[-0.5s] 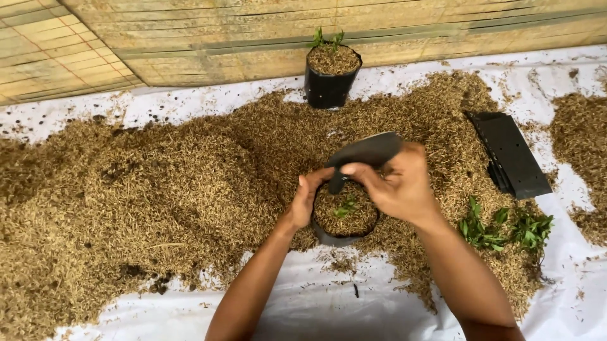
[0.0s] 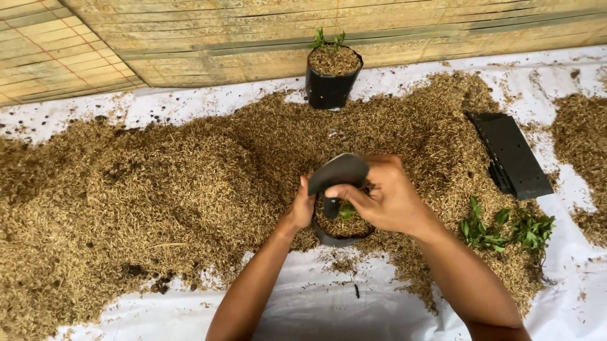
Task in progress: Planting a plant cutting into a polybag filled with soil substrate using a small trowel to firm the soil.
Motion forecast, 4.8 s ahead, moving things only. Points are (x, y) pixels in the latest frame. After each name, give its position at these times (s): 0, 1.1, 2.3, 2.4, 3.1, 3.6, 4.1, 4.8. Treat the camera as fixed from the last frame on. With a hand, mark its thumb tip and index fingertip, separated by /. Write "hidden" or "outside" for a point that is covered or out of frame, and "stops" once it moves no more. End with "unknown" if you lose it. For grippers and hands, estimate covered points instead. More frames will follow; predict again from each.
small black hand trowel: (337, 177) (402, 175) (364, 202) (356, 197) (376, 195) (394, 184) (385, 160) (349, 161)
left hand: (305, 173)/(347, 163) (345, 240)/(359, 185) (359, 256)/(325, 175) (364, 243)/(323, 172) (360, 244)/(325, 177) stops
right hand: (333, 187)/(322, 181) (386, 180)/(382, 173) (351, 198)/(350, 196) (345, 194)/(342, 194) (363, 200)/(360, 199) (377, 188)/(375, 182) (366, 167)/(361, 162) (338, 169)/(330, 165)

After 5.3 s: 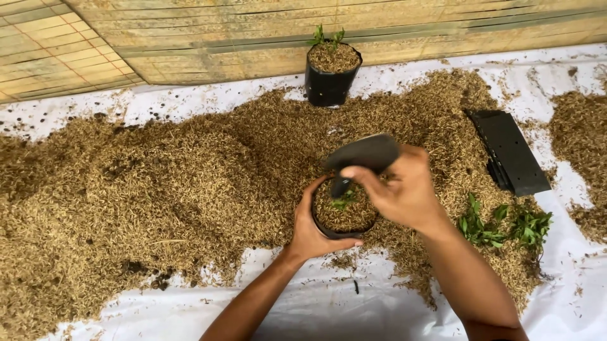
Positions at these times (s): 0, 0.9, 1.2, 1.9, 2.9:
small black hand trowel: (360, 157) (375, 207) (380, 188) (338, 165) (412, 179)
black polybag with soil and cutting: (345, 208) (343, 208) (345, 209) (346, 208) (358, 189)
left hand: (360, 240)/(326, 176) (363, 238)/(322, 178) (364, 241)/(321, 179) (367, 240)/(321, 180) (316, 203)/(333, 156)
right hand: (347, 167)/(339, 160) (358, 207)/(356, 205) (366, 191)/(364, 190) (358, 173)/(348, 165) (365, 248)/(368, 155)

